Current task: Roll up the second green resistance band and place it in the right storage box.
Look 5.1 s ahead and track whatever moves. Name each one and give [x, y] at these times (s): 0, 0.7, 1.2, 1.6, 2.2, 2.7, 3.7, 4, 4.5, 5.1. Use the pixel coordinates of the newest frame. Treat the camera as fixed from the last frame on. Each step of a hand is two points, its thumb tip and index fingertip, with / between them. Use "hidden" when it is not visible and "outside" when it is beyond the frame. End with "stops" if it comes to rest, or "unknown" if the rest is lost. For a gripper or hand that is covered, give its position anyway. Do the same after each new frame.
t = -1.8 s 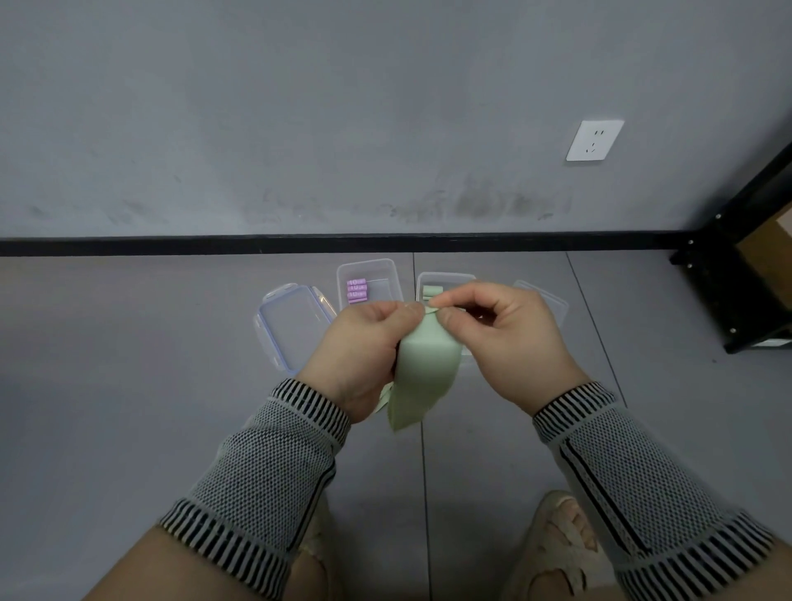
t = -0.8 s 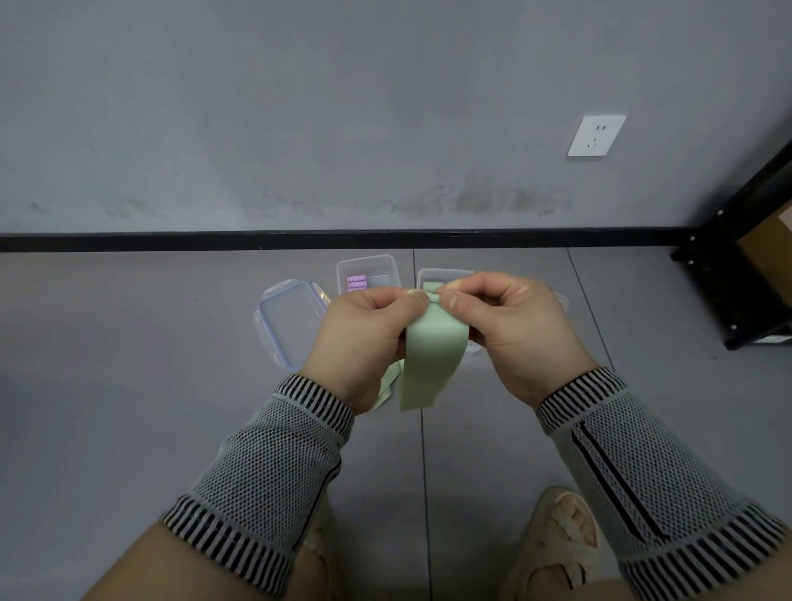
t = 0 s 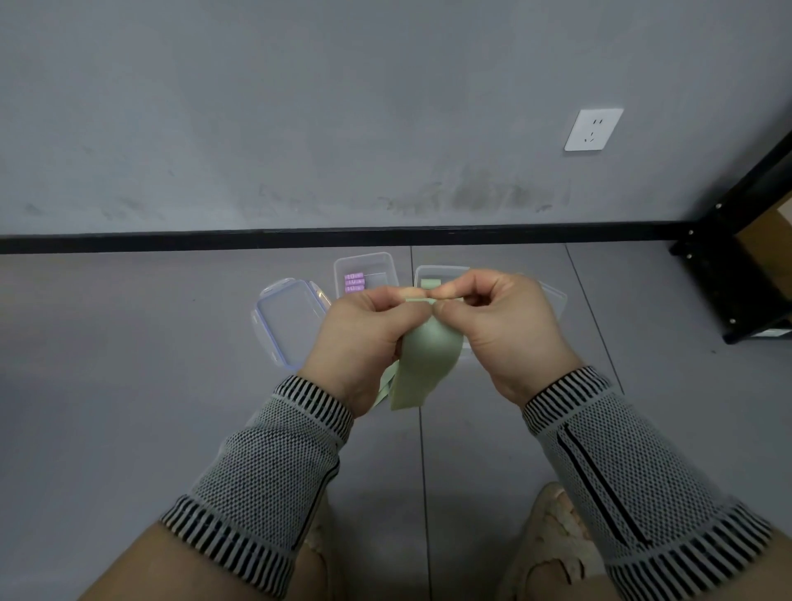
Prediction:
light green resistance band: [428, 347] [422, 338] [424, 346] [422, 337] [419, 333] [416, 342] [397, 341] [393, 339] [405, 349] [403, 346]
left hand: [426, 310]/[434, 301] [415, 305]/[423, 292] [424, 303]/[424, 293] [414, 301]/[415, 287] [415, 299]/[418, 292] [408, 309]/[416, 293] [419, 297]/[409, 298] [403, 303]/[394, 288] [404, 325]/[406, 314] [426, 316]/[404, 283]
right hand: [433, 305]/[432, 300] [427, 296]/[425, 296] [432, 304]/[431, 290] [428, 305]/[432, 289] [433, 299]/[434, 285] [432, 305]/[438, 306] [412, 328]/[422, 317] [405, 367]/[394, 283] [419, 379]/[405, 314] [416, 360]/[391, 303]

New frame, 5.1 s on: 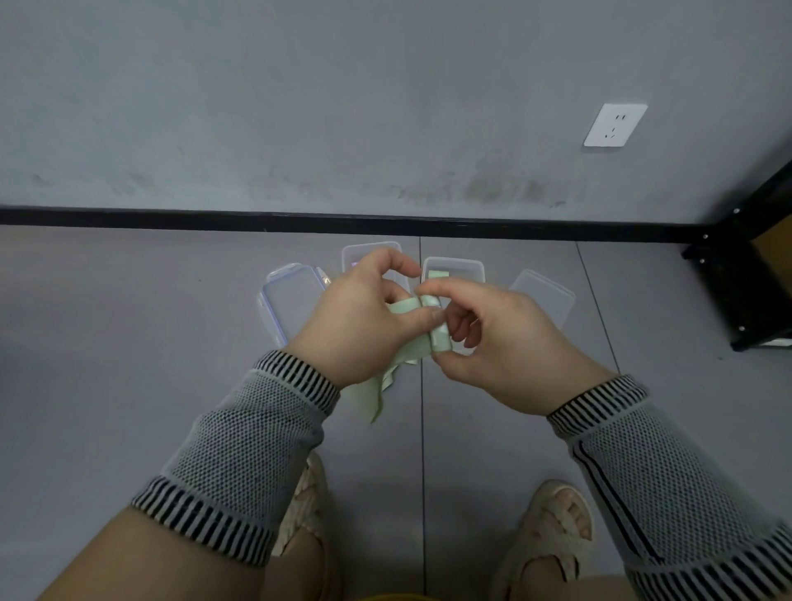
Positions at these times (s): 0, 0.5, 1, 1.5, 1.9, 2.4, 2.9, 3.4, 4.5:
light green resistance band: [418, 337] [416, 338] [424, 330] [421, 321] [431, 318] [423, 329] [422, 319] [430, 318] [433, 313]
left hand: [444, 308]/[422, 273] [438, 308]/[426, 276] [439, 306]/[423, 281] [431, 296]/[419, 287] [428, 297]/[426, 293] [443, 303]/[421, 299] [432, 289]/[417, 290] [420, 288]/[432, 294] [423, 294]/[430, 293]
right hand: [431, 352]/[408, 292] [432, 358]/[419, 285] [438, 347]/[428, 283] [421, 344]/[421, 257] [446, 342]/[433, 271] [432, 347]/[417, 286] [443, 307]/[426, 259] [455, 316]/[439, 269] [458, 304]/[441, 263]

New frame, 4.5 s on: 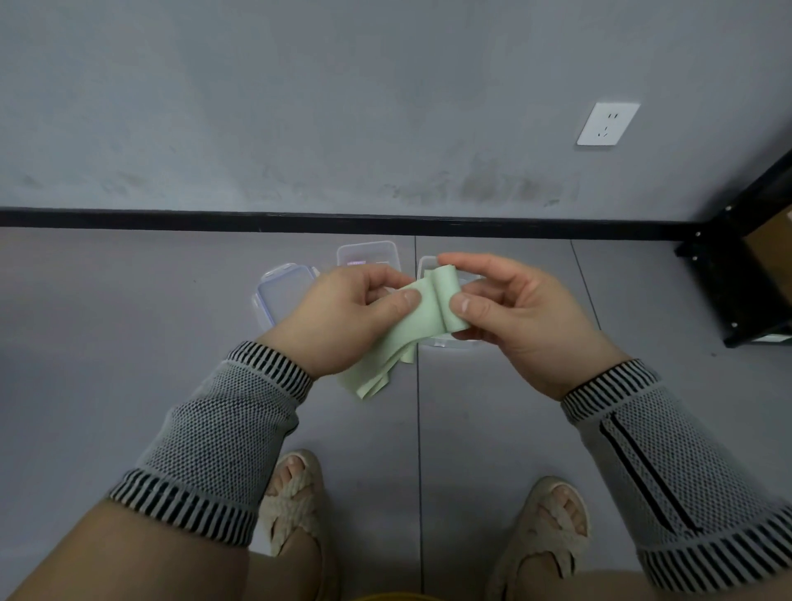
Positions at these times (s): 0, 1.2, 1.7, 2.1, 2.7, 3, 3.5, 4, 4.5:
left hand: [415, 293]/[422, 292] [429, 281]/[418, 299] [414, 302]/[422, 304] [439, 291]/[414, 302] [411, 290]/[410, 309] [409, 286]/[404, 299] [421, 277]/[415, 299] [430, 274]/[415, 295] [418, 291]/[399, 308]
right hand: [450, 303]/[433, 262] [407, 355]/[409, 262] [431, 359]/[425, 286] [425, 352]/[410, 287] [458, 309]/[438, 259] [453, 310]/[435, 261] [433, 308]/[444, 278] [412, 322]/[436, 258] [431, 342]/[430, 265]

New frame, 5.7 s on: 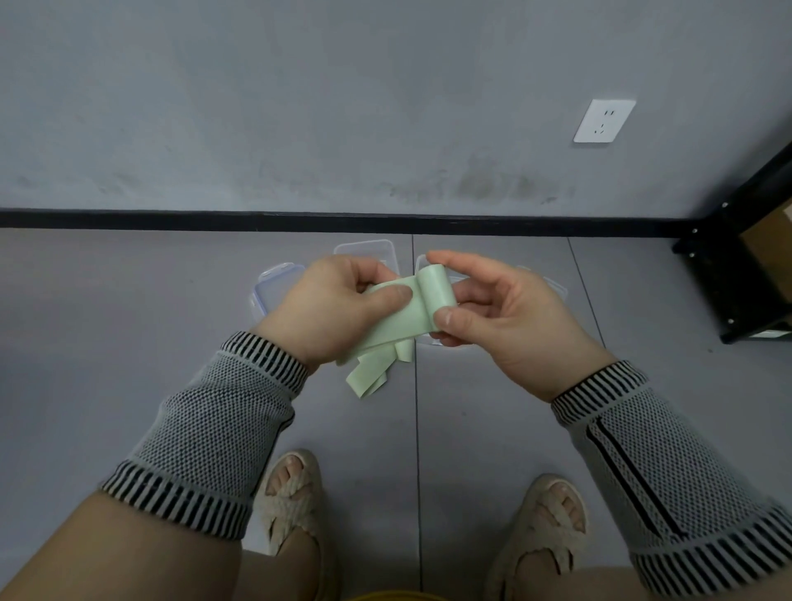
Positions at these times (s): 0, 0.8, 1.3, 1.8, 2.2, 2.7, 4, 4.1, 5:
light green resistance band: [422, 304] [419, 291] [444, 306] [451, 273] [452, 279] [446, 283] [441, 289] [451, 278] [451, 277]
left hand: [406, 286]/[401, 300] [423, 252]/[405, 293] [421, 286]/[428, 262] [432, 264]/[443, 241] [442, 274]/[453, 254] [438, 274]/[442, 247] [421, 263]/[415, 229] [405, 244]/[398, 232] [415, 275]/[430, 259]
right hand: [436, 318]/[425, 256] [428, 299]/[437, 266] [452, 288]/[455, 258] [461, 258]/[434, 263] [457, 264]/[436, 271] [453, 262]/[462, 250] [460, 280]/[447, 284] [474, 265]/[455, 273] [479, 259]/[449, 268]

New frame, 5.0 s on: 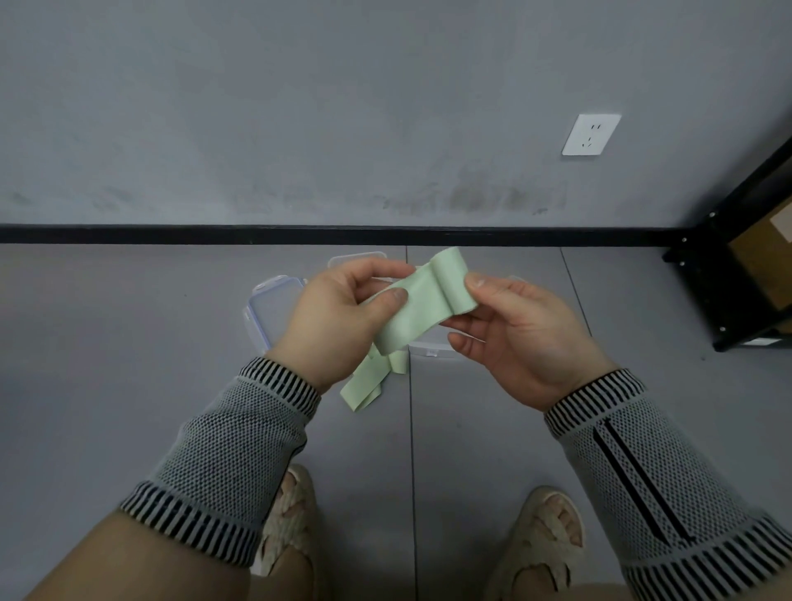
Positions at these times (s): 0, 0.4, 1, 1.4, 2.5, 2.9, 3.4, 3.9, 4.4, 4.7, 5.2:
light green resistance band: [437, 294] [435, 298] [423, 303] [421, 305] [422, 299] [420, 302] [424, 309] [428, 308] [426, 311] [433, 311] [434, 308]
left hand: [401, 292]/[415, 276] [407, 302]/[399, 306] [414, 302]/[405, 300] [418, 297]/[403, 281] [399, 295]/[391, 254] [391, 290]/[385, 259] [432, 301]/[409, 268] [402, 287]/[404, 275] [409, 292]/[402, 269] [418, 300]/[418, 276] [417, 297]/[412, 264]
right hand: [464, 276]/[436, 285] [462, 279]/[434, 286] [438, 294]/[434, 290] [423, 304]/[437, 293] [416, 333]/[423, 267] [418, 336]/[416, 273] [414, 338]/[415, 282] [404, 346]/[411, 275] [409, 346]/[410, 286] [410, 346]/[412, 284] [412, 344]/[418, 287]

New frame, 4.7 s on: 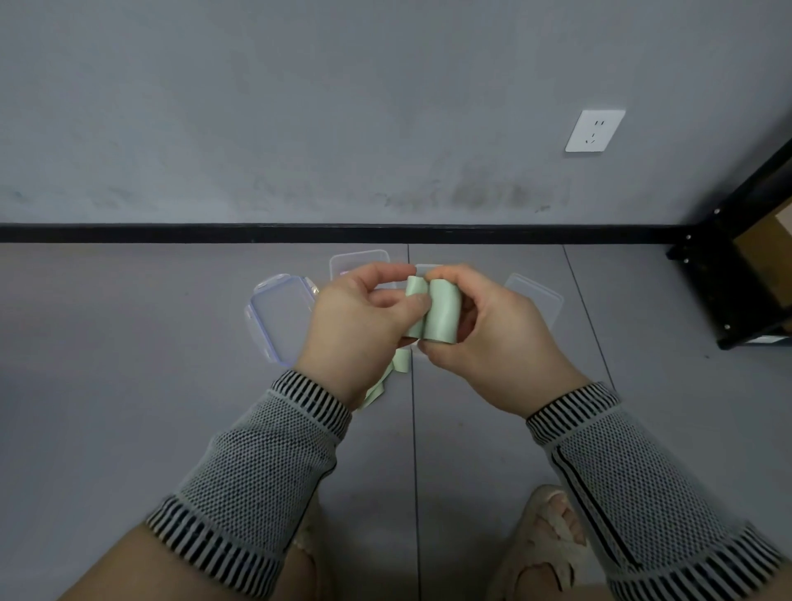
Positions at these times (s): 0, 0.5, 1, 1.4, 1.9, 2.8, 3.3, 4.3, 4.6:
light green resistance band: [437, 310] [438, 306] [418, 289] [436, 281] [432, 277] [431, 282] [452, 281] [425, 295] [425, 296]
left hand: [422, 299]/[422, 274] [421, 295]/[415, 262] [418, 285]/[398, 253] [420, 283]/[407, 257] [411, 280]/[411, 263] [413, 282]/[412, 277] [396, 297]/[400, 279] [413, 307]/[414, 284] [413, 308]/[414, 284]
right hand: [413, 344]/[415, 282] [416, 342]/[422, 286] [415, 316]/[437, 243] [441, 294]/[434, 267] [449, 289]/[443, 272] [449, 280]/[453, 267] [461, 280]/[460, 280] [430, 295]/[430, 294] [431, 295]/[431, 296]

